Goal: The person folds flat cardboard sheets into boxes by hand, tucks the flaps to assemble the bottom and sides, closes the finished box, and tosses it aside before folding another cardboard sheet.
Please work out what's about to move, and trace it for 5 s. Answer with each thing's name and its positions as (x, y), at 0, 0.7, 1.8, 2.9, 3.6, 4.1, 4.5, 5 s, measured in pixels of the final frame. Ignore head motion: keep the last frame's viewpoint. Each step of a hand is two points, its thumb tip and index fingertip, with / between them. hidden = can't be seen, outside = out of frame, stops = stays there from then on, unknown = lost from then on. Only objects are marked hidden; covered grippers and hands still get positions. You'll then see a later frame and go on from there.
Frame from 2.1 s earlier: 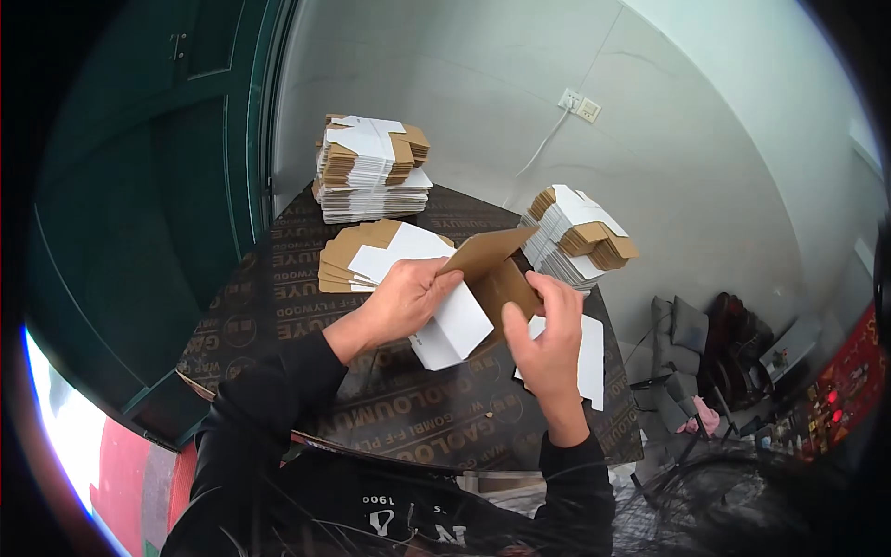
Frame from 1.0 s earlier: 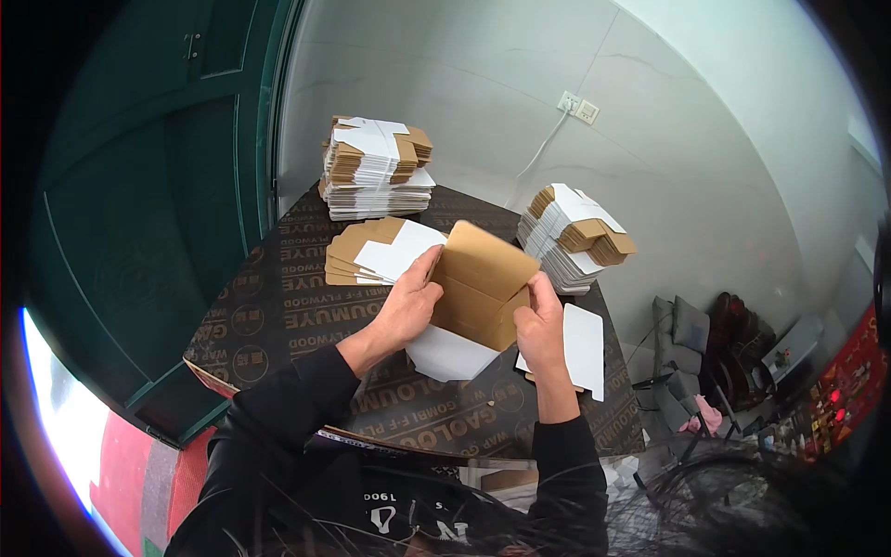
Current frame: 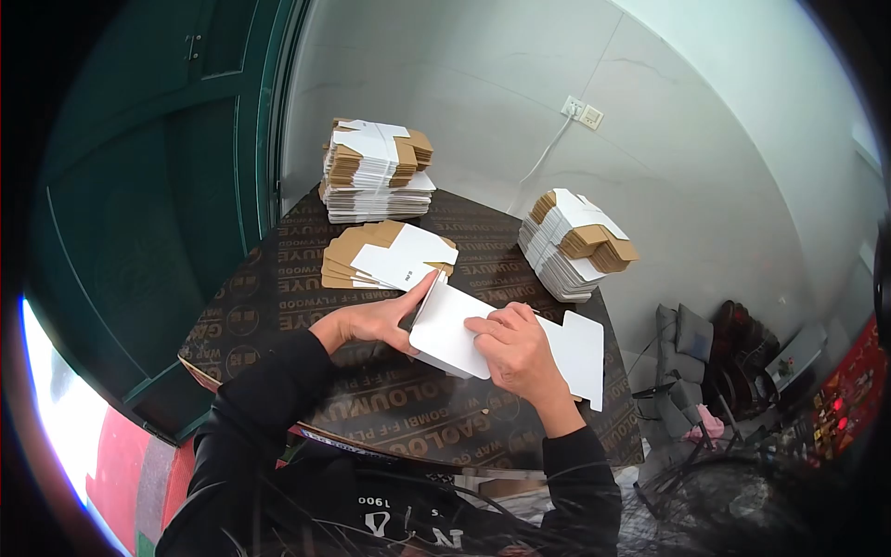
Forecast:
white and brown folding cardboard box: (457, 330) (462, 322) (482, 279) (440, 301) (428, 316) (440, 327) stops
left hand: (415, 353)/(434, 274) (435, 350)/(435, 281) (411, 265)/(401, 225) (429, 268)/(421, 302) (409, 392)/(405, 386) (412, 393)/(409, 390) (412, 390)/(407, 389) (420, 414)/(427, 389)
right hand: (483, 340)/(488, 349) (455, 319)/(454, 302) (538, 286)/(537, 284) (470, 370)/(467, 355) (444, 396)/(442, 394) (446, 401)/(449, 402) (449, 394)/(459, 400) (448, 390)/(460, 402)

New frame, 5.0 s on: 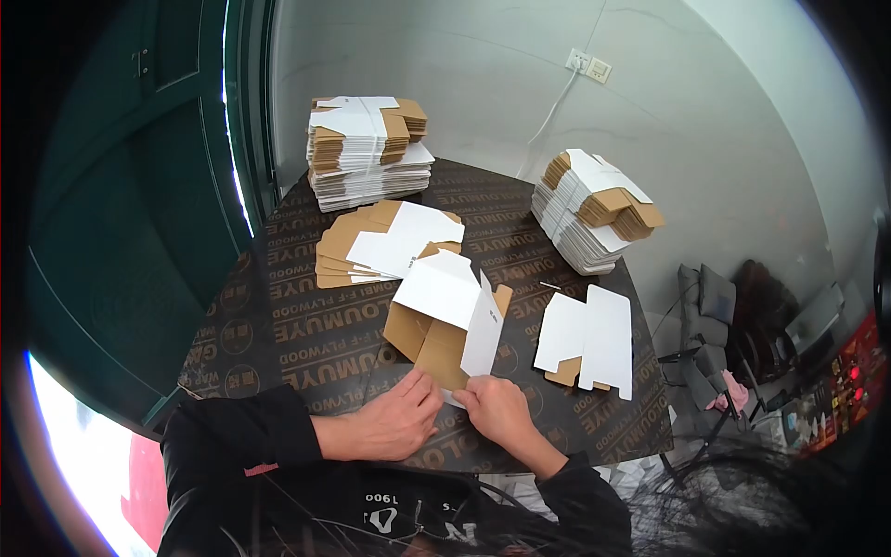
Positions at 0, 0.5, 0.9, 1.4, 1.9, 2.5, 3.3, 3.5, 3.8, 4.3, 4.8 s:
white and brown folding cardboard box: (447, 322) (463, 317) (464, 316) (464, 316) (463, 316) (464, 325) (483, 295) (475, 256) (438, 247) (424, 259) (452, 292)
left hand: (432, 424)/(438, 397) (440, 422)/(440, 394) (435, 426)/(433, 400) (441, 429)/(438, 398) (440, 420)/(431, 392) (438, 417)/(433, 383) (420, 363)/(406, 366) (400, 259)/(392, 234) (412, 269)/(391, 213) (419, 320)/(362, 226) (425, 333)/(412, 242)
right hand: (463, 393)/(477, 403) (458, 401)/(464, 387) (459, 412)/(457, 393) (455, 413)/(454, 393) (459, 410)/(458, 388) (488, 415)/(491, 402) (525, 330)/(539, 310) (526, 301)/(541, 267) (486, 299)/(493, 264) (472, 311)/(475, 272) (520, 301)/(516, 265)

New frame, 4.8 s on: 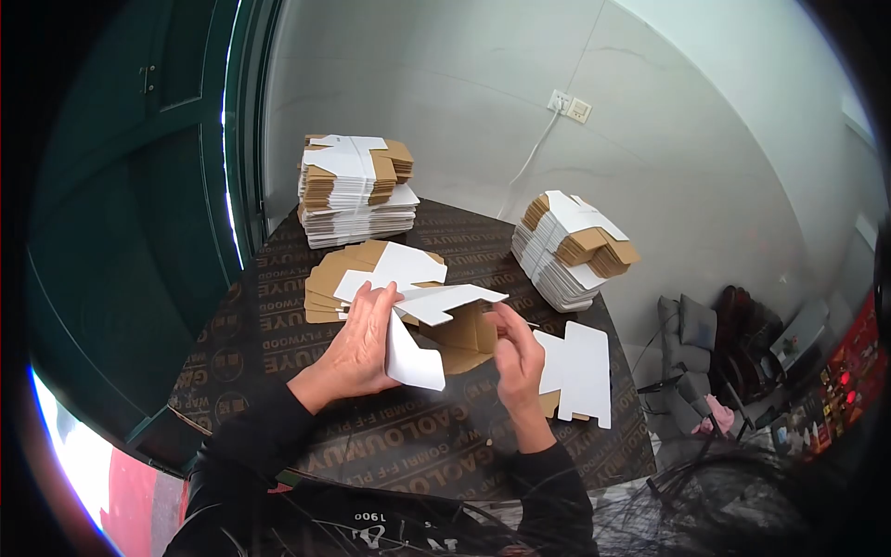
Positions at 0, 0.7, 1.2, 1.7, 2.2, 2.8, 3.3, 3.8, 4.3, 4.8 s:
white and brown folding cardboard box: (436, 330) (413, 328) (423, 347) (423, 346) (423, 339) (430, 336) (426, 327) (414, 311) (444, 301) (429, 330)
left hand: (410, 368)/(400, 283) (401, 358)/(408, 294) (404, 361)/(431, 329) (403, 369)/(428, 327) (409, 358)/(436, 325) (430, 361)/(449, 337) (429, 357)/(443, 327) (409, 334)/(423, 310) (423, 370)/(432, 315) (415, 353)/(425, 322)
right hand: (499, 339)/(495, 305) (465, 352)/(457, 346) (456, 395)/(471, 402) (454, 390)/(457, 399) (448, 377)/(441, 376) (435, 383)/(434, 383) (435, 375)/(432, 373) (476, 350)/(459, 337) (482, 351)/(475, 349) (449, 382)/(441, 364)

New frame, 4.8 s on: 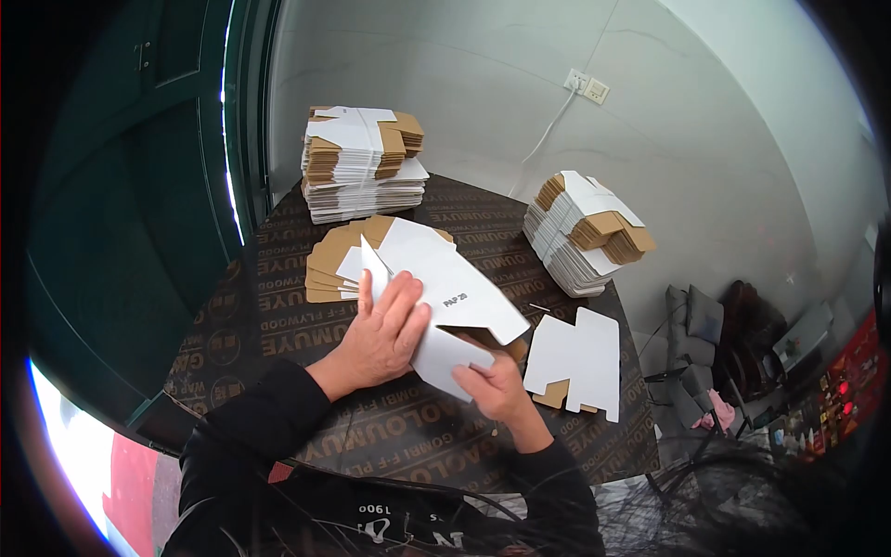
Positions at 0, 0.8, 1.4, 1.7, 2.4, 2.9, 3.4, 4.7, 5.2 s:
white and brown folding cardboard box: (437, 315) (436, 325) (429, 317) (429, 317) (446, 327) (419, 312) (453, 306) (462, 358) (445, 331)
left hand: (420, 338)/(433, 306) (433, 353)/(447, 321) (442, 348)/(455, 320) (443, 351)/(454, 320) (450, 375)/(464, 341) (425, 350)/(436, 303) (431, 377)/(456, 331) (431, 359)/(451, 343) (433, 347)/(453, 326)
right hand: (457, 372)/(448, 352) (472, 344)/(457, 332) (453, 357)/(449, 342) (441, 362)/(435, 352) (456, 360)/(438, 326) (529, 327)/(489, 323) (521, 322)/(495, 318) (457, 360)/(460, 328) (443, 364)/(438, 357)

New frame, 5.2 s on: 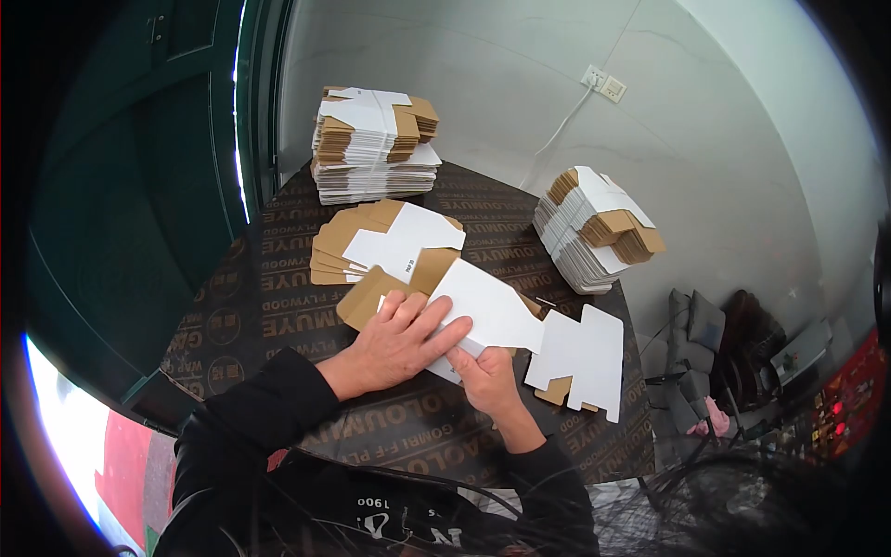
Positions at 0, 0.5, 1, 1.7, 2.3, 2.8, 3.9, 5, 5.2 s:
white and brown folding cardboard box: (452, 320) (451, 315) (441, 297) (443, 295) (455, 316) (469, 330) (439, 288) (450, 328) (448, 318)
left hand: (439, 336)/(462, 316) (434, 330)/(454, 309) (417, 305)/(435, 281) (420, 338)/(438, 279) (432, 333)/(450, 311) (445, 344)/(470, 328) (415, 297)/(434, 276) (431, 332)/(453, 313) (435, 334)/(455, 317)
right hand: (449, 354)/(444, 346) (460, 350)/(452, 330) (517, 315)/(490, 305) (470, 346)/(462, 327) (455, 344)/(451, 323) (446, 366)/(436, 344) (515, 335)/(484, 317) (449, 353)/(448, 337) (446, 369)/(441, 358)

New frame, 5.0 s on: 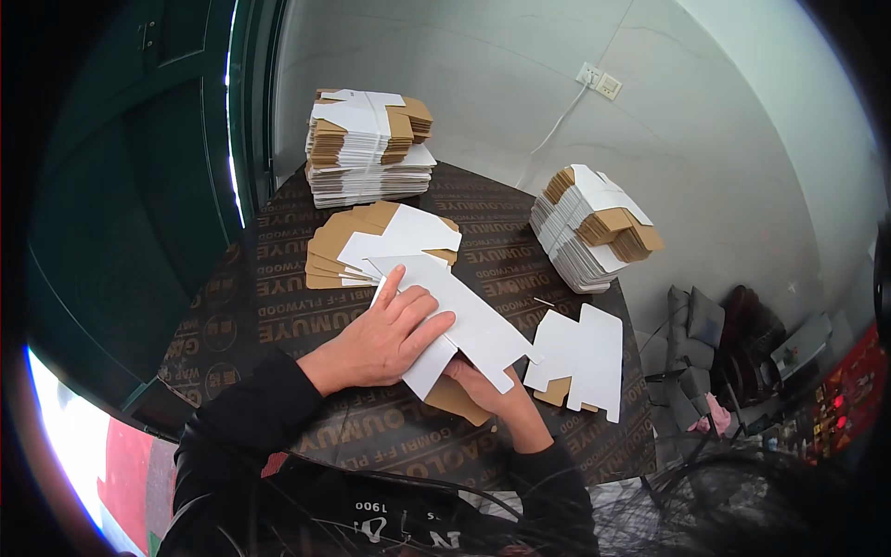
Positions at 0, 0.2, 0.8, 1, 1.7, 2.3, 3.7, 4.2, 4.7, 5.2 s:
white and brown folding cardboard box: (445, 331) (444, 321) (440, 307) (440, 307) (425, 290) (435, 285) (408, 270) (418, 373) (445, 328) (475, 338)
left hand: (426, 335)/(448, 316) (430, 338)/(450, 321) (433, 333)/(450, 315) (432, 333)/(449, 317) (410, 304)/(427, 284) (424, 337)/(440, 285) (388, 300)/(378, 213) (398, 372)/(429, 312) (406, 332)/(431, 263) (423, 343)/(445, 302)
right hand: (445, 357)/(445, 341) (442, 373)/(438, 362) (442, 366)/(437, 355) (440, 373)/(430, 356) (480, 349)/(468, 332) (475, 345)/(461, 335) (419, 386)/(412, 370) (477, 365)/(462, 366) (484, 345)/(468, 334) (458, 344)/(455, 324)

